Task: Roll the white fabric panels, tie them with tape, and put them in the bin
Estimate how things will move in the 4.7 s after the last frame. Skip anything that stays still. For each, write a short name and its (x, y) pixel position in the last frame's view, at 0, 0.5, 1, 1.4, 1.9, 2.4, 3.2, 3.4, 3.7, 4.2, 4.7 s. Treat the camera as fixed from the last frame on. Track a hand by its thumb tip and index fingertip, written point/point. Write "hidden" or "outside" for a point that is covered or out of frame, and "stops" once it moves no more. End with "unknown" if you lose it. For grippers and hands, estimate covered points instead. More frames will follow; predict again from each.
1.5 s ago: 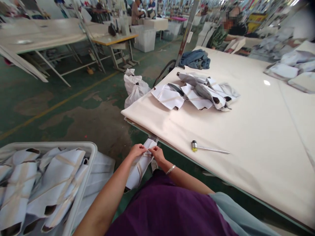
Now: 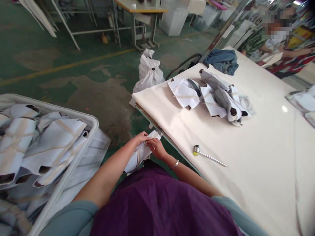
left hand: (151, 139)/(148, 137) (150, 139)/(148, 137) (145, 145)/(145, 139) (144, 145)/(145, 140) (144, 144)/(145, 139) (144, 145)/(144, 139) (144, 144)/(144, 139) (141, 149)/(142, 141) (139, 149)/(140, 144) stops
right hand: (151, 147)/(146, 144) (150, 148)/(144, 148) (151, 146)/(144, 145) (148, 150)/(141, 150) (147, 149)/(140, 149) (145, 152)/(142, 155) (146, 150)/(140, 151) (146, 150)/(140, 150) (145, 151)/(139, 150) (144, 153)/(139, 152) (142, 153)/(138, 154)

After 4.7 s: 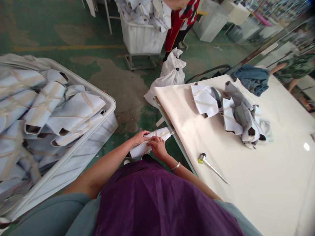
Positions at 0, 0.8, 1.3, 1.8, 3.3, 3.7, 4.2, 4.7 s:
left hand: (149, 139)/(151, 134) (149, 140)/(151, 134) (143, 147)/(144, 138) (136, 150)/(136, 142) (152, 142)/(145, 136) (145, 145)/(138, 139) (139, 147)/(135, 142) (128, 149)/(128, 149)
right hand: (152, 144)/(148, 143) (153, 146)/(146, 143) (155, 148)/(147, 144) (142, 135)/(140, 129) (152, 133)/(151, 129) (159, 123)/(158, 119) (160, 123)/(159, 122) (152, 130)/(151, 127)

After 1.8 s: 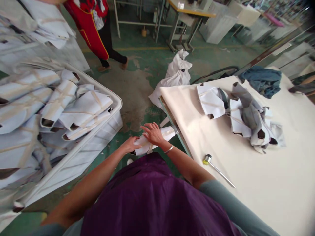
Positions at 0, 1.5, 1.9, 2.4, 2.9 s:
left hand: (140, 146)/(141, 139) (156, 139)/(149, 134) (149, 141)/(143, 136) (144, 144)/(139, 139) (132, 144)/(133, 144)
right hand: (146, 132)/(145, 126) (156, 130)/(155, 127) (163, 121)/(163, 117) (165, 121)/(164, 120) (157, 127)/(156, 124)

